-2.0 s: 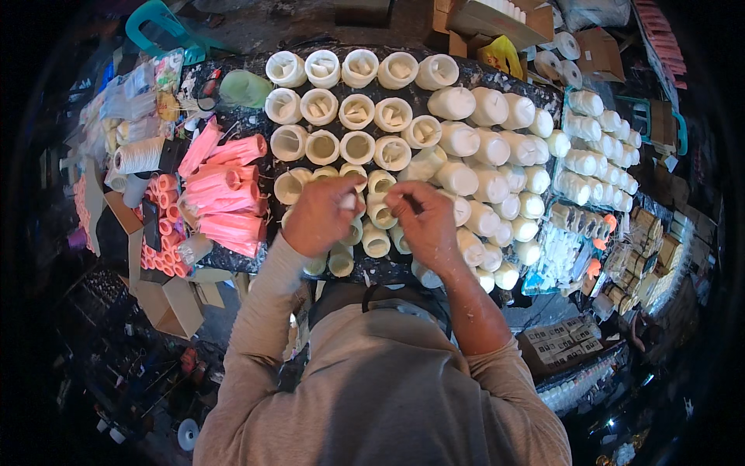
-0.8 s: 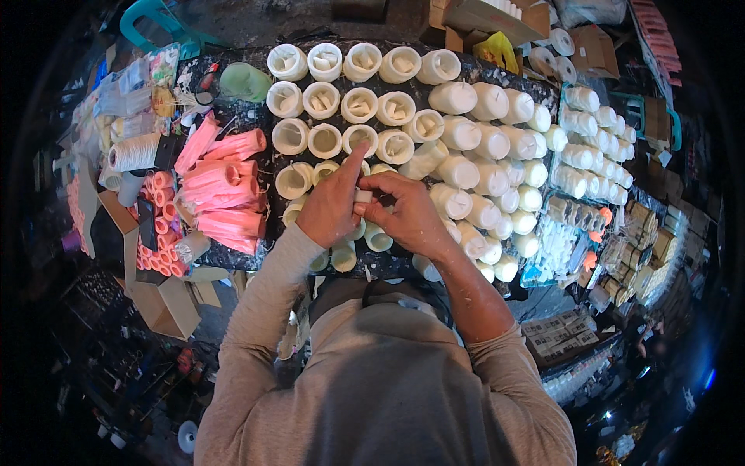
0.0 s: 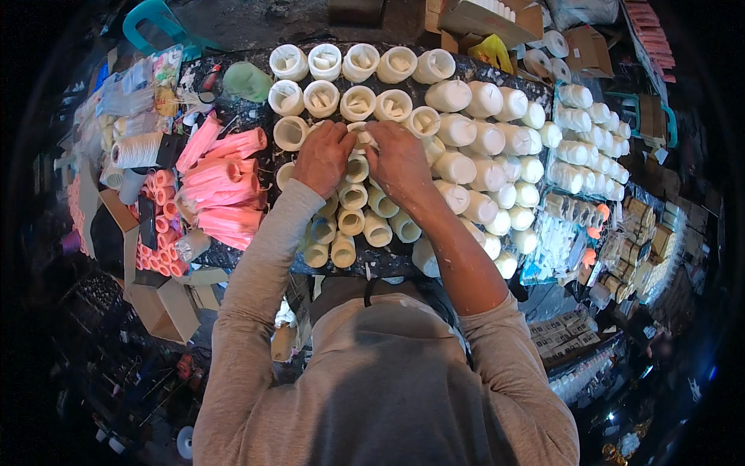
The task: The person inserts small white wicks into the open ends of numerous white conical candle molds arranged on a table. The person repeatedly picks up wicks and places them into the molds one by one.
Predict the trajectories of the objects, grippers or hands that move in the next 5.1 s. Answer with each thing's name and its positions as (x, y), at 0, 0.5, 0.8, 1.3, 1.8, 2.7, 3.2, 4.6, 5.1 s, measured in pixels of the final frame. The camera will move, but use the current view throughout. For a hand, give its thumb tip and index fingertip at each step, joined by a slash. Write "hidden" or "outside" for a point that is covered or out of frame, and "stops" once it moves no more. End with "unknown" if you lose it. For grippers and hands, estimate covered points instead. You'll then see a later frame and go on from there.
bunch of white wax sticks: hidden hidden hidden hidden hidden (514, 271) (527, 270) (362, 255) (319, 238)
white wax stick: hidden hidden hidden hidden hidden hidden (555, 253) (427, 206) (366, 143)
left hand: (348, 149)/(349, 142) (328, 141)/(338, 126) (396, 226)/(402, 211) (492, 300)/(500, 290) (535, 275)/(535, 261) (521, 265)/(523, 257) (541, 256)/(537, 255) (365, 236)/(373, 234) (329, 233)/(332, 219)
right hand: (370, 144)/(369, 127) (526, 252)/(535, 248) (541, 252)/(556, 253) (539, 234)/(550, 231) (548, 240)/(550, 237) (533, 233)/(549, 224) (562, 243)/(562, 234) (444, 215)/(448, 206) (380, 153)/(375, 141)

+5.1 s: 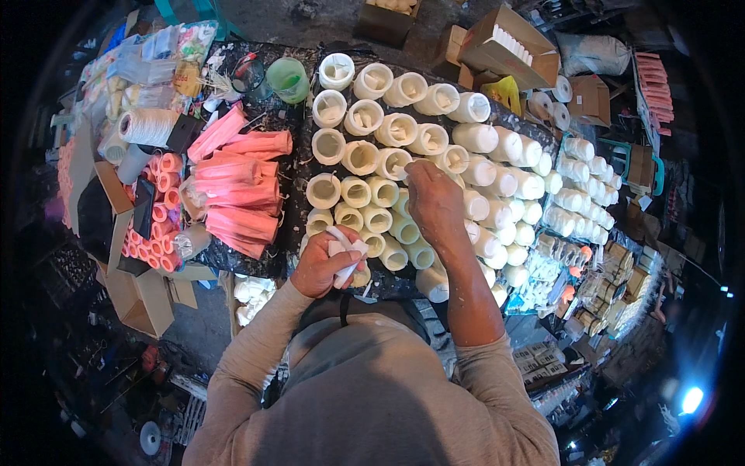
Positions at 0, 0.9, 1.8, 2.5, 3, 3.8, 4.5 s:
bunch of white wax sticks: (345, 256) (340, 234) (357, 136) (357, 149) (360, 148) (326, 168) (348, 157)
left hand: (357, 253)/(358, 239) (349, 234)/(349, 218) (350, 148)/(357, 131) (342, 162)/(352, 143) (343, 159)/(355, 143) (342, 165)/(336, 162) (343, 162)/(343, 144)
right hand: (413, 182)/(411, 170) (404, 145)/(395, 141) (396, 173)/(403, 162) (381, 168)/(389, 156) (380, 169)/(387, 158) (332, 213)/(336, 194) (390, 192)/(395, 183)

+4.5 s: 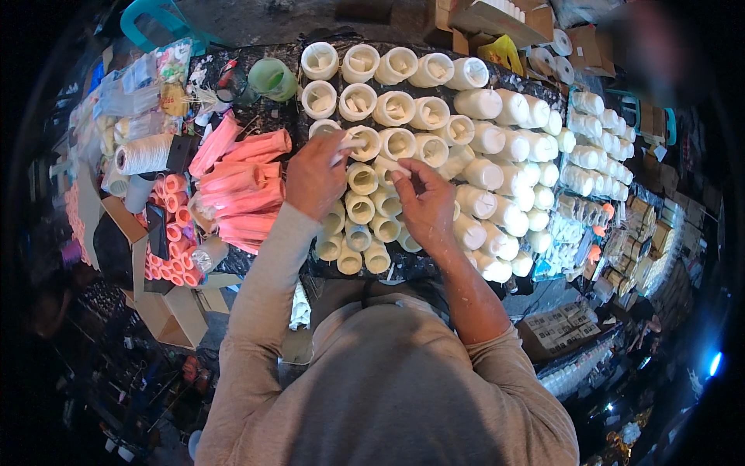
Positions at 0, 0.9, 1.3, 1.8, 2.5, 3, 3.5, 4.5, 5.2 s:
bunch of white wax sticks: (347, 146) hidden hidden (365, 223) (380, 206) (391, 194) (406, 204) hidden hidden
white wax stick: (393, 168) (364, 153) (365, 161) hidden hidden hidden hidden hidden hidden
left hand: (343, 151)/(340, 134) (347, 178)/(350, 156) (346, 181)/(350, 155) (373, 223)/(376, 208) (383, 139)/(388, 131) (384, 202)/(407, 148) (408, 217)/(410, 193) (404, 205)/(395, 189) (332, 133)/(322, 122)
right hand: (396, 175)/(400, 164) (375, 152)/(374, 141) (382, 162)/(380, 149) (394, 219)/(391, 210) (410, 162)/(412, 152) (399, 201)/(400, 182) (427, 209)/(427, 197) (397, 235)/(388, 211) (374, 149)/(378, 136)

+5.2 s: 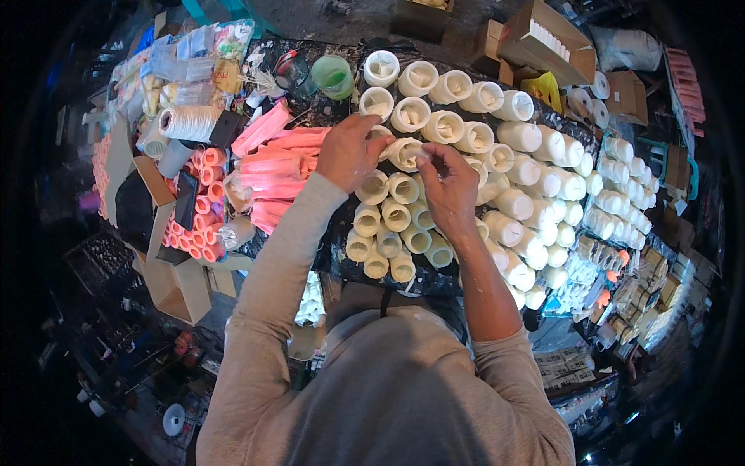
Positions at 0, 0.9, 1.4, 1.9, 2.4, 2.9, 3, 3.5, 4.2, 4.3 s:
bunch of white wax sticks: hidden hidden (365, 199) hidden hidden hidden hidden hidden (361, 191) (361, 183)
short white wax stick: hidden hidden hidden (422, 158) (386, 143) hidden hidden hidden hidden hidden
left hand: (384, 139)/(375, 126) (366, 191)/(356, 163) (351, 171)/(381, 191) (380, 147)/(375, 131) (375, 135)/(370, 133) (368, 136)/(359, 126) (365, 157)/(361, 145) (374, 129)/(367, 119) (347, 177)/(353, 157) (357, 175)/(361, 155)
right hand: (421, 162)/(426, 150) (364, 230)/(359, 201) (362, 210)/(357, 185) (408, 163)/(412, 152) (390, 155)/(395, 140) (384, 174)/(387, 159) (372, 206)/(372, 182) (406, 158)/(408, 145) (370, 205)/(371, 182) (373, 201)/(376, 177)

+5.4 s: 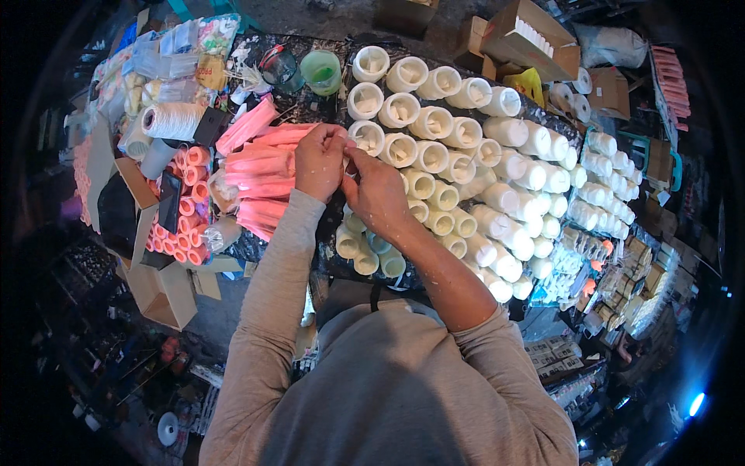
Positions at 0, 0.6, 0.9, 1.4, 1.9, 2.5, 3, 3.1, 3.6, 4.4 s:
left hand: (343, 131)/(346, 134) (347, 143)/(349, 138) (350, 141)/(350, 136) (334, 151)/(328, 134) (390, 230)/(382, 214) (516, 322)/(519, 312) (545, 289)/(545, 277) (541, 291)/(541, 281) (550, 253)/(544, 246) (551, 266)/(553, 259)
right hand: (345, 176)/(348, 155) (374, 141)/(377, 130) (378, 154)/(379, 141) (442, 195)/(447, 179) (532, 300)/(536, 301) (537, 277)/(545, 272) (558, 262)/(560, 255) (562, 257)/(562, 250) (553, 259)/(556, 253) (562, 271)/(564, 262)

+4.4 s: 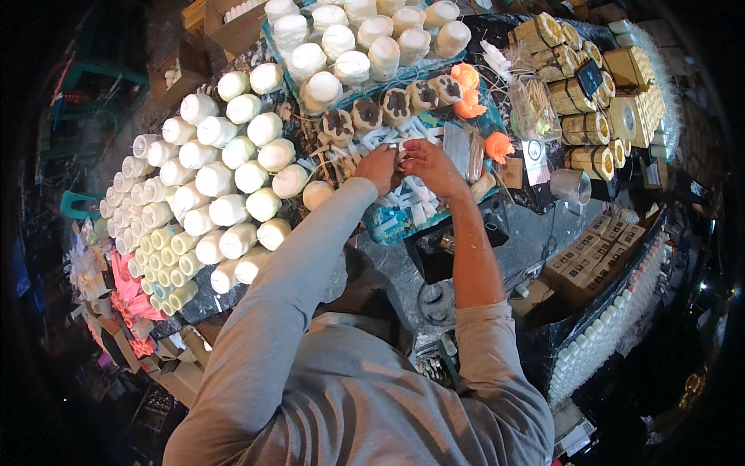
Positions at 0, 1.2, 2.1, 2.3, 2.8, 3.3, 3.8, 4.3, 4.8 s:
bunch of white wax sticks: hidden (336, 228) (202, 313) (185, 323) (160, 272) (164, 264) (169, 255) (173, 246) (166, 270)
left hand: (397, 172)/(393, 162) (359, 236)/(362, 232) (215, 314)/(214, 317) (193, 323)/(194, 325) (161, 268)/(163, 266) (179, 240)/(177, 222) (180, 237)/(180, 227) (176, 252)/(172, 242) (174, 273)/(171, 261)
right hand: (406, 166)/(402, 153) (415, 135)/(426, 127) (183, 196)/(189, 192) (191, 195)/(197, 191) (195, 224)/(193, 221) (175, 221)/(170, 210) (181, 231)/(179, 219) (177, 251)/(178, 238) (179, 246)/(182, 245)

